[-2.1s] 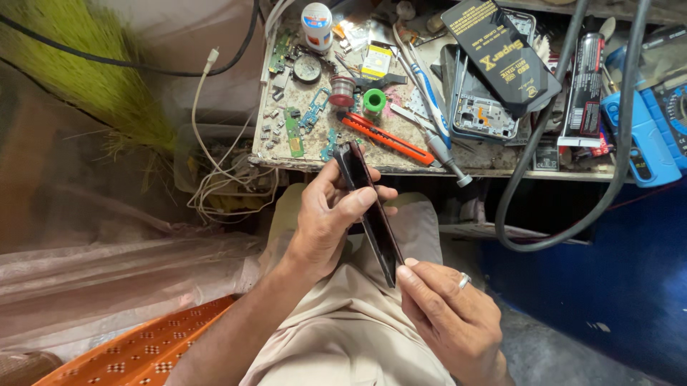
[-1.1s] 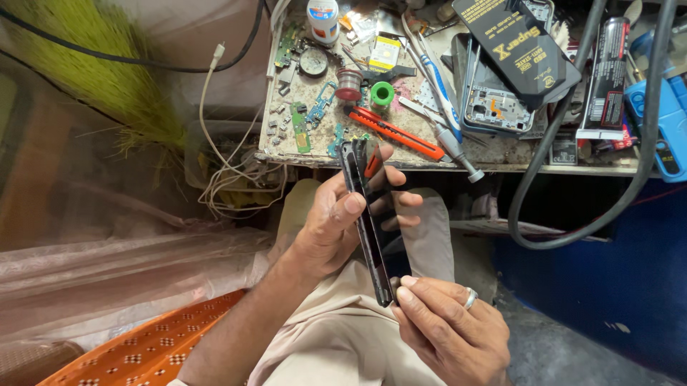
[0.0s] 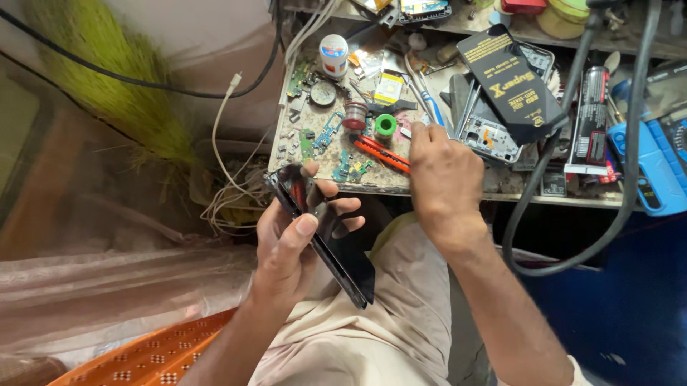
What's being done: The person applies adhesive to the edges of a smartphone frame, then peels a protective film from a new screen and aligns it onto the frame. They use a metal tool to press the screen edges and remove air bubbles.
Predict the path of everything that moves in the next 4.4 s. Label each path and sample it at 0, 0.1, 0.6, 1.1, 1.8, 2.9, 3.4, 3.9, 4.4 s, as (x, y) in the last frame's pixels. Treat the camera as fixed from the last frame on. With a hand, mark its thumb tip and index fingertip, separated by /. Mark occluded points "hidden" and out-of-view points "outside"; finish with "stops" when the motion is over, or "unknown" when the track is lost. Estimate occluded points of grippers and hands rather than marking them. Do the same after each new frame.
black smartphone with loose screen: (324, 235) (320, 232) (326, 205) (327, 184) (324, 184) (327, 185) (327, 185) (331, 195) (355, 184)
metal tweezers: (423, 139) (419, 139) (441, 108) (481, 251) (447, 260) (452, 267) (506, 280) (435, 283) (477, 252)
left hand: (307, 216)/(312, 168) (302, 213)/(306, 166) (311, 183)/(312, 141) (305, 176)/(301, 128) (297, 185)/(296, 125) (296, 197)/(302, 124) (297, 196)/(304, 124) (305, 201)/(304, 137) (335, 186)/(306, 152)
right hand: (426, 150)/(420, 133) (422, 148)/(419, 140) (426, 80)/(433, 79) (483, 265)/(488, 243) (455, 273)/(463, 259) (455, 279)/(465, 266) (498, 277)/(491, 256) (386, 252)/(400, 238) (426, 232)/(435, 211)

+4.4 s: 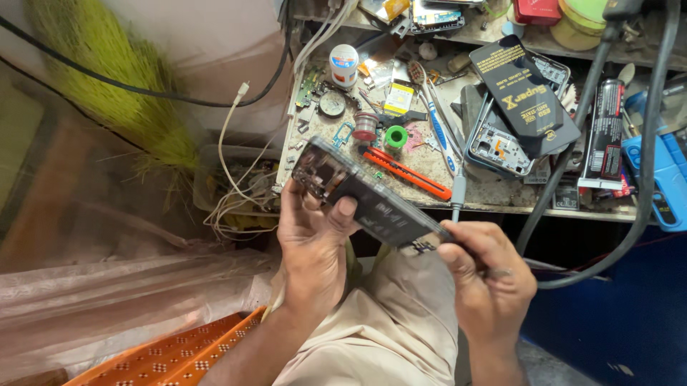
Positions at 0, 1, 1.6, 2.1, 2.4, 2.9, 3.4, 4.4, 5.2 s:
black smartphone with loose screen: (367, 199) (349, 208) (345, 218) (376, 215) (371, 217) (379, 221) (382, 224) (373, 219) (368, 215)
metal tweezers: (494, 274) (456, 288) (458, 278) (472, 289) (485, 297) (495, 296) (494, 299) (489, 330) (486, 320)
left hand: (347, 203)/(318, 166) (316, 195)/(316, 145) (311, 222)/(317, 144) (360, 219)/(366, 138) (372, 230)/(367, 142) (379, 235)/(376, 147) (396, 242)/(373, 153) (377, 239)/(360, 147) (379, 241)/(354, 143)
right hand: (440, 250)/(448, 228) (410, 255)/(435, 235) (398, 267)/(423, 228) (445, 260)/(440, 234) (428, 286)/(439, 248) (435, 290)/(438, 260) (432, 286)/(444, 264) (470, 328)/(467, 308) (464, 313)/(462, 296)

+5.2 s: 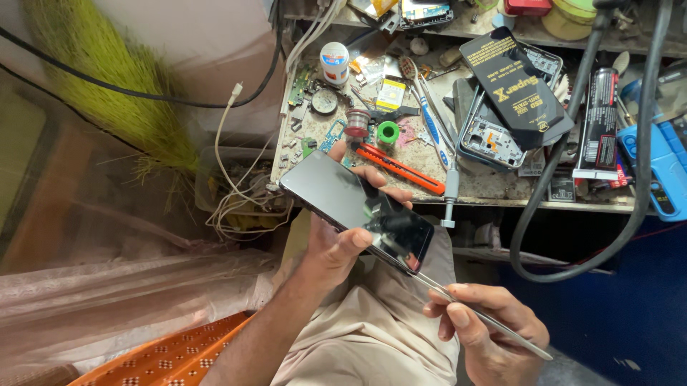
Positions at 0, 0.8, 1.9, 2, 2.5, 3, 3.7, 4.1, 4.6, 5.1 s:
metal tweezers: (481, 314) (482, 296) (482, 300) (482, 303) (482, 303) (481, 300) (483, 313) (487, 317) (486, 327) (484, 322)
left hand: (367, 237)/(343, 142) (368, 232)/(343, 144) (376, 219)/(336, 144) (375, 219)/(337, 144) (378, 221)/(337, 144) (378, 221)/(337, 142) (366, 250)/(339, 134) (354, 261)/(342, 135) (371, 261)/(339, 137) (361, 256)/(332, 135)
right hand: (459, 308)/(456, 291) (470, 290)/(458, 279) (469, 296)/(461, 281) (464, 298)/(459, 281) (460, 294)/(453, 278) (462, 292)/(454, 278) (458, 301)/(451, 292) (459, 306)/(452, 297) (452, 317)/(448, 303) (459, 315)/(454, 302)

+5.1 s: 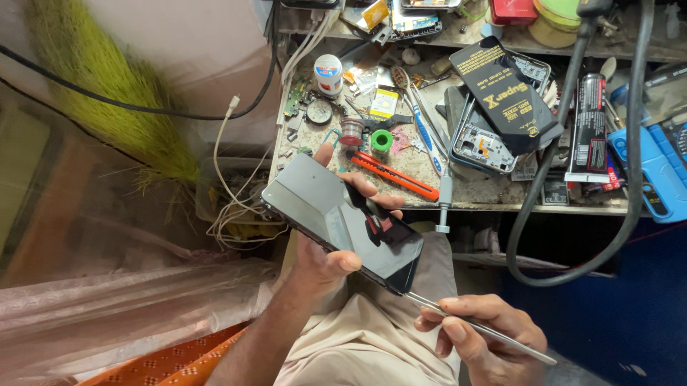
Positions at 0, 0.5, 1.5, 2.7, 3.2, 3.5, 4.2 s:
metal tweezers: (480, 327) (476, 328) (479, 339) (481, 337) (480, 337) (483, 333) (448, 330)
left hand: (351, 263)/(325, 144) (342, 274)/(325, 149) (333, 274)/(337, 146) (339, 270)/(340, 150) (342, 265)/(346, 147) (350, 263)/(338, 149) (356, 244)/(334, 167)
right hand: (455, 320)/(449, 307) (454, 316)/(446, 306) (455, 327)/(444, 316) (456, 326)/(448, 314) (455, 326)/(447, 316) (459, 323)/(451, 311) (401, 287)/(419, 270)

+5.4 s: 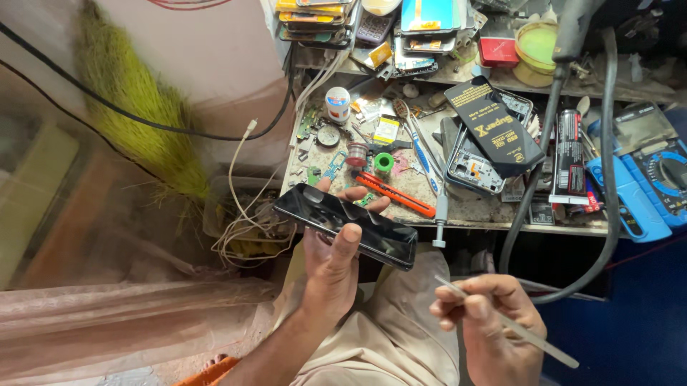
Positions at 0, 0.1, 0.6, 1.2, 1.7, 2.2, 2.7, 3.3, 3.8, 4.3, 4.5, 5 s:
black smartphone with loose screen: (346, 225) (347, 224) (347, 224) (345, 224) (345, 224) (344, 224) (347, 238) (352, 241) (353, 242) (362, 245) (364, 242) (365, 237)
metal tweezers: (507, 321) (496, 319) (480, 306) (474, 308) (472, 308) (471, 312) (432, 271) (416, 272) (412, 272) (415, 268) (421, 267) (416, 278)
left hand: (351, 230)/(328, 179) (353, 229)/(330, 177) (355, 234)/(330, 176) (353, 235)/(330, 175) (354, 233)/(328, 178) (355, 236)/(326, 176) (345, 283)/(350, 168) (358, 300)/(356, 183) (362, 303)/(359, 187) (373, 307)/(378, 220) (373, 292)/(367, 210) (332, 235)/(370, 224)
right hand: (485, 295)/(467, 286) (460, 298)/(454, 292) (437, 287)/(438, 277) (431, 293)/(436, 280) (428, 290)/(435, 280) (426, 292)/(434, 282) (406, 295)/(415, 252) (371, 316)/(399, 265) (373, 315)/(400, 272) (373, 317)/(406, 270) (373, 312)/(410, 269) (384, 282)/(387, 270)

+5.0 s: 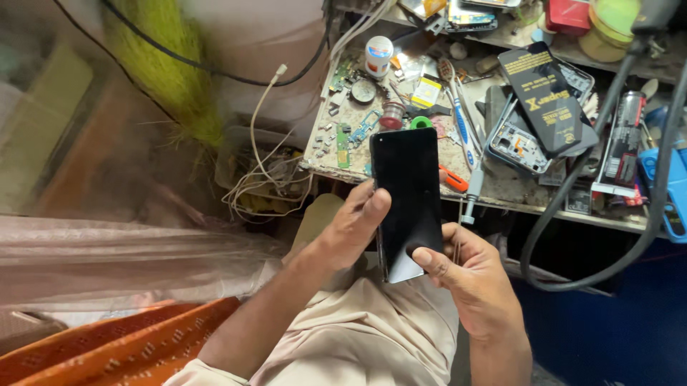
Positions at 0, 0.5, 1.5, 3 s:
black smartphone with loose screen: (408, 204) (416, 199) (408, 211) (413, 216)
metal tweezers: (456, 253) (455, 249) (447, 259) (482, 310)
left hand: (380, 197)/(415, 190) (370, 194)/(405, 170) (363, 206)/(441, 178) (364, 193)/(359, 144)
right hand: (421, 253)/(424, 241) (420, 253)/(425, 241) (399, 260)/(425, 238) (451, 264)/(465, 253)

